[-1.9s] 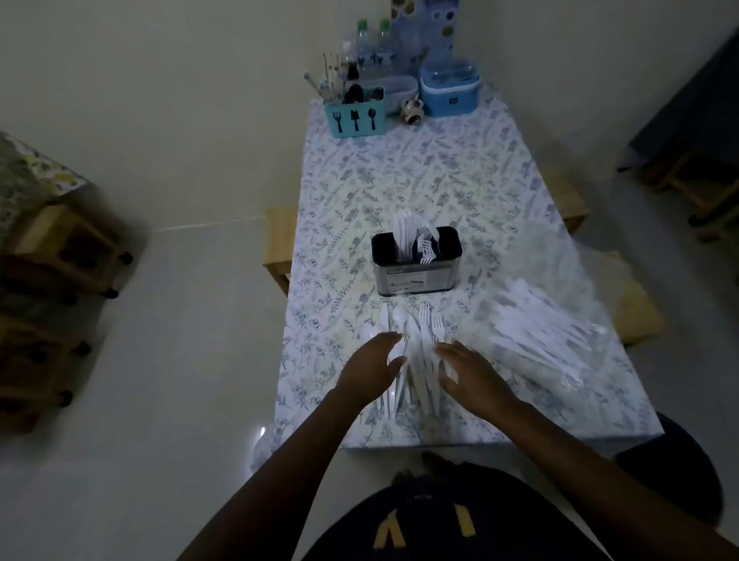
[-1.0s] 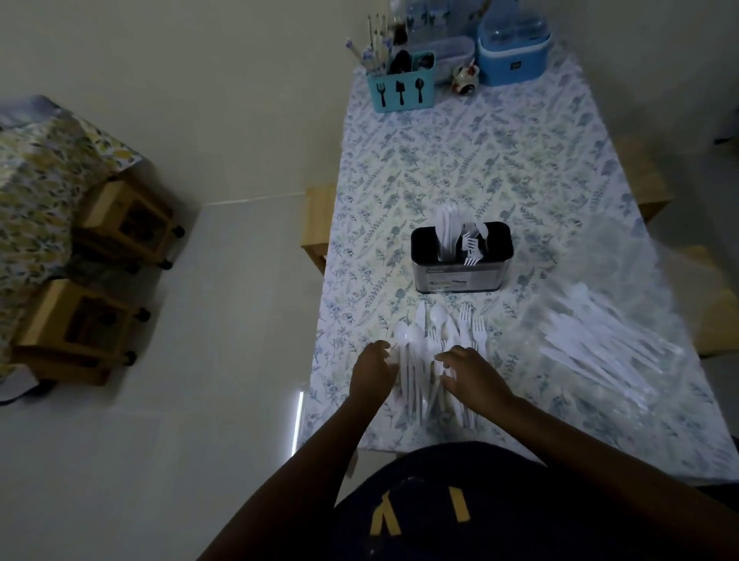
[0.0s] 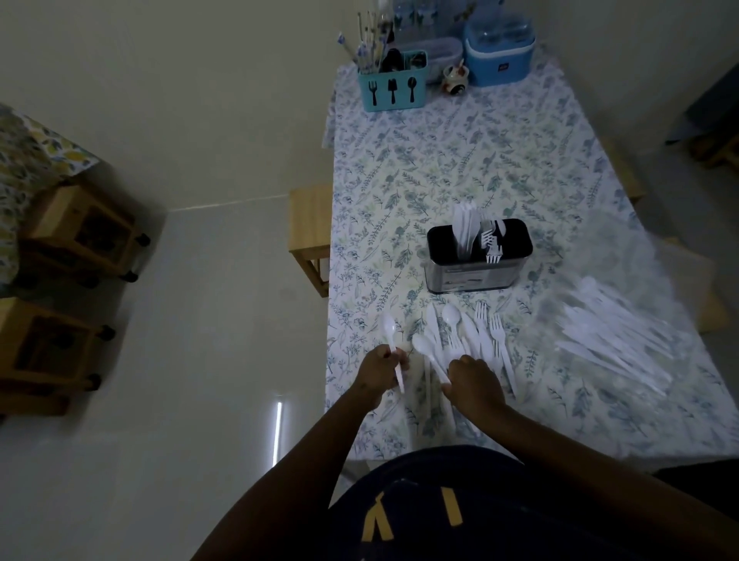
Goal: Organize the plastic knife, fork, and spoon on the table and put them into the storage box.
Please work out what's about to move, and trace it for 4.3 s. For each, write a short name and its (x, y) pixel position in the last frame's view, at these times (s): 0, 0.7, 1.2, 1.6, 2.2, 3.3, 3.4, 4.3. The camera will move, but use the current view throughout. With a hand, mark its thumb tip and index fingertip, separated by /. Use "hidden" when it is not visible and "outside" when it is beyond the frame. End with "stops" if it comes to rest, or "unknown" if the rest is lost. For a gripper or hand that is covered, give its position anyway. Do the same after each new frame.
bunch of white plastic spoons: (394, 347) (411, 362) (414, 365) (411, 361) (399, 340) (411, 344) (413, 348) (394, 369)
left hand: (395, 352)/(404, 358) (414, 364)/(424, 363) (413, 357)/(420, 362) (408, 351)/(415, 350) (399, 339)/(403, 341) (409, 339)/(416, 340) (411, 344)/(419, 344) (388, 352)/(394, 351)
right hand: (442, 383)/(456, 381) (437, 375)/(441, 386) (434, 382)/(449, 393) (436, 384)/(440, 392) (448, 325)/(466, 328) (433, 331)/(434, 326) (432, 337)/(435, 333) (459, 388)/(464, 392)

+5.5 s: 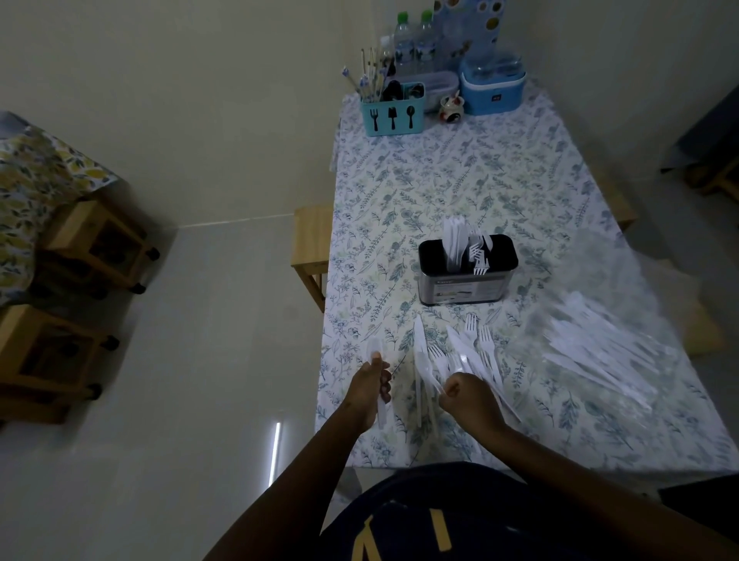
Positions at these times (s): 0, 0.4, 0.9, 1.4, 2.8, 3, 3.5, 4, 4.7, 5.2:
bunch of white plastic spoons: (379, 379) (392, 374) (396, 370) (395, 363) (403, 347) (412, 343) (433, 335) (477, 223) (499, 249) (499, 252)
left hand: (379, 356)/(389, 369) (406, 354)/(408, 366) (399, 352)/(404, 361) (393, 344)/(407, 351) (402, 328)/(394, 317) (408, 321)/(406, 315) (434, 307)/(429, 311) (471, 199)/(465, 222) (509, 232)/(502, 241) (503, 246)/(501, 234)
right hand: (447, 401)/(451, 405) (430, 383)/(434, 383) (418, 385)/(424, 382) (420, 385)/(426, 386) (422, 386)/(420, 390) (428, 384)/(429, 391) (455, 371)/(442, 374) (488, 362)/(477, 369) (514, 366)/(506, 371) (506, 374)/(503, 378)

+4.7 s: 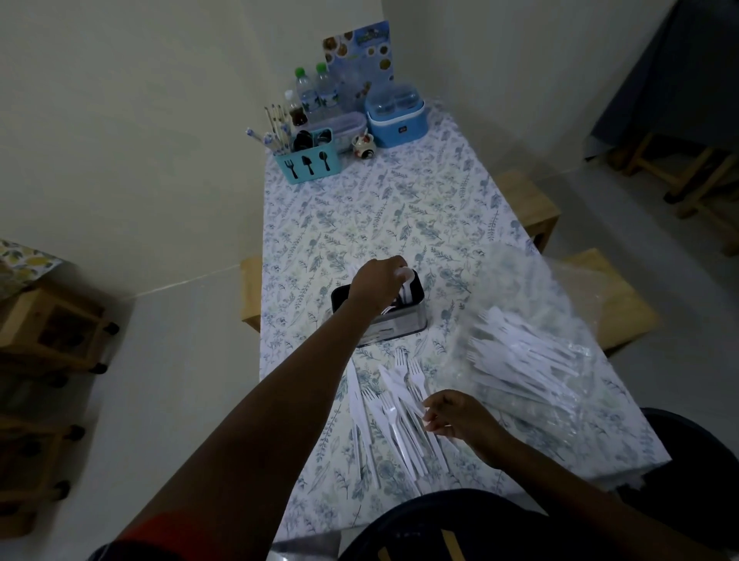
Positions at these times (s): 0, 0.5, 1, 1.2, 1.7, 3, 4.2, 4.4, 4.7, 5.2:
bunch of white plastic forks: (398, 423) (398, 423) (398, 423) (398, 423) (392, 431) (380, 418) (374, 426) (372, 418) (378, 410) (374, 410)
left hand: (404, 270)/(401, 279) (398, 285)/(397, 273) (368, 372)/(367, 366) (362, 392)/(363, 388) (365, 409)/(366, 406) (359, 406)/(360, 398) (354, 393)/(365, 405) (350, 389)/(360, 402) (346, 381)/(364, 392) (348, 388)/(357, 390)
right hand: (429, 402)/(424, 409) (425, 411)/(423, 416) (427, 421)/(423, 417) (426, 431)/(425, 430) (403, 449)/(412, 443) (391, 441)/(395, 444) (431, 427)/(436, 426) (415, 432)/(416, 430) (407, 441)/(411, 439) (412, 424)/(417, 433)

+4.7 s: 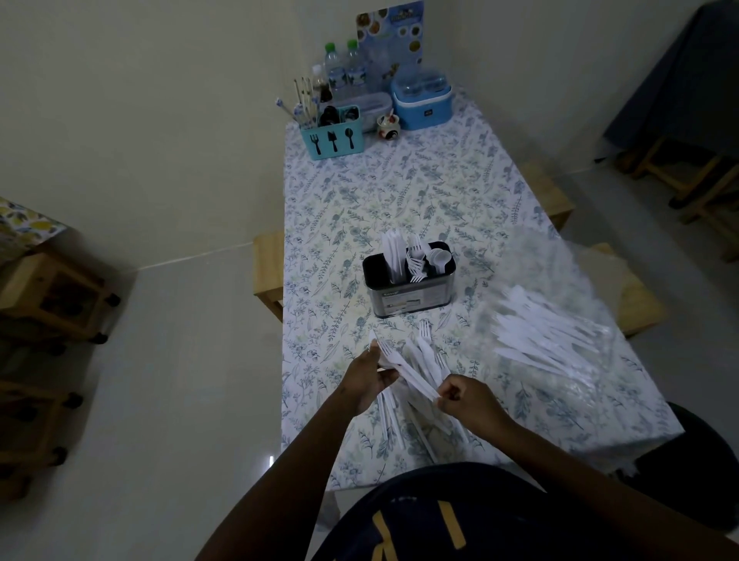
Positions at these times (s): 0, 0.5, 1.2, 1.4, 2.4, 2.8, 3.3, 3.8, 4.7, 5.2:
bunch of white plastic forks: (408, 372) (405, 372) (397, 372) (397, 377) (389, 388) (364, 390) (355, 392) (368, 393) stops
left hand: (376, 345)/(393, 357) (378, 351)/(387, 354) (376, 353)/(380, 352) (375, 356)/(382, 359) (367, 360)/(377, 370) (339, 367)/(350, 371) (335, 368)/(337, 371) (348, 367)/(353, 373) (343, 366)/(351, 369) (348, 375)/(346, 377)
right hand: (437, 403)/(440, 401) (441, 387)/(446, 395) (459, 409)/(465, 420) (459, 391)/(460, 399) (406, 394)/(405, 397) (420, 409)/(422, 405) (419, 412)/(424, 415) (391, 394)/(389, 400) (425, 408)/(429, 404) (430, 403)/(427, 399)

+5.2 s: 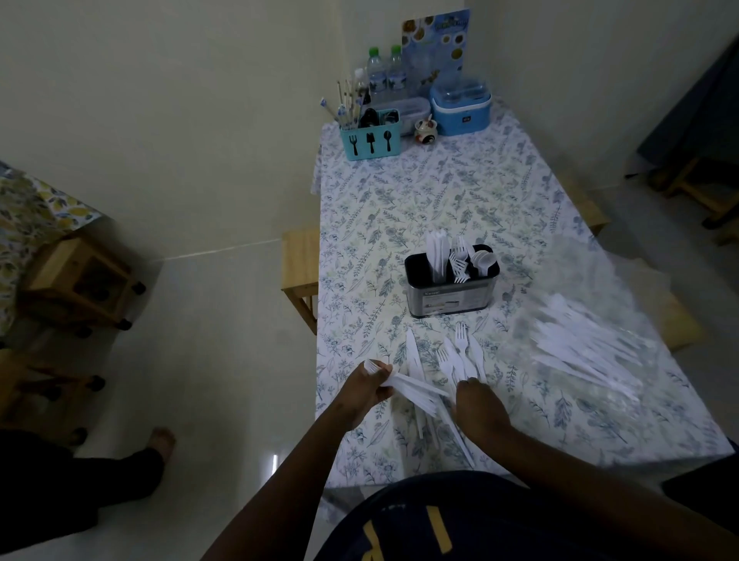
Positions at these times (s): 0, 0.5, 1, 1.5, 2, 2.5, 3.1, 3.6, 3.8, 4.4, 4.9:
bunch of white plastic forks: (406, 386) (400, 385) (409, 387) (419, 380) (406, 366) (397, 362) (427, 364) (435, 375) (422, 360) (433, 336) (450, 257)
left hand: (388, 370)/(387, 372) (382, 369)/(382, 370) (391, 364)/(394, 369) (400, 357)/(406, 357) (384, 346)/(387, 347) (374, 342)/(380, 343) (404, 336)/(415, 342) (411, 344)/(419, 352) (403, 341)/(412, 347) (420, 318)/(421, 318) (440, 240)/(440, 245)
right hand: (468, 405)/(464, 401) (464, 403)/(464, 397) (440, 387)/(435, 387) (445, 383)/(440, 385) (470, 346)/(470, 353) (453, 350)/(457, 353) (434, 343)/(438, 348) (428, 354)/(435, 358) (426, 375)/(432, 369) (443, 363)/(453, 346) (467, 350)/(476, 328)

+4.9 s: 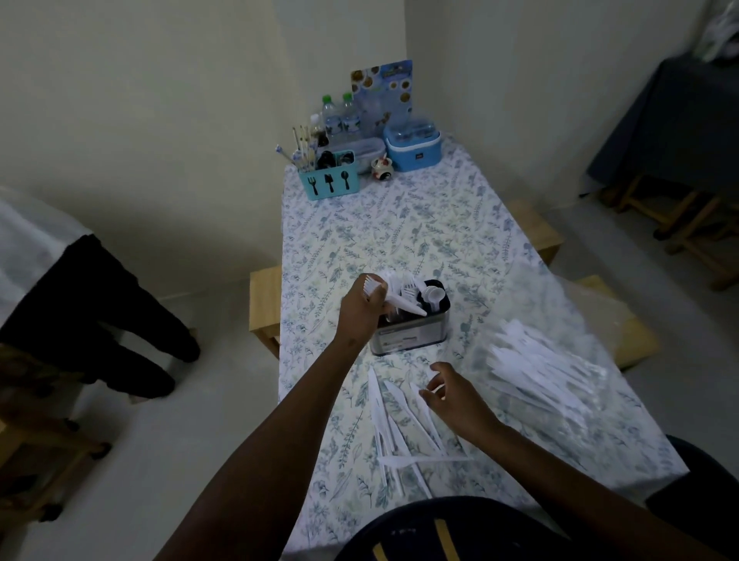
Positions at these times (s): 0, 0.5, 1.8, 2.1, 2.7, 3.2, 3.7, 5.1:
bunch of white plastic forks: (396, 298) (412, 299) (422, 297) stops
white plastic knife: (420, 460) (420, 460) (411, 457) (394, 427) (371, 429) (360, 439) (366, 436) (397, 413)
bunch of white plastic knives: (418, 413) (418, 413) (418, 413) (418, 413) (418, 413) (397, 421) (402, 415) (403, 404)
left hand: (383, 283)/(385, 288) (412, 291)/(411, 295) (384, 411)/(384, 410) (366, 406)/(364, 413) (361, 414)/(360, 415) (346, 416)/(351, 419) (346, 409)/(352, 410) (377, 388)/(385, 386)
right hand: (420, 390)/(429, 366) (428, 387)/(435, 366) (442, 465)/(449, 458) (420, 449)/(429, 454) (449, 446)/(449, 432) (406, 464)/(420, 440) (423, 445)/(424, 441) (425, 420)/(433, 431)

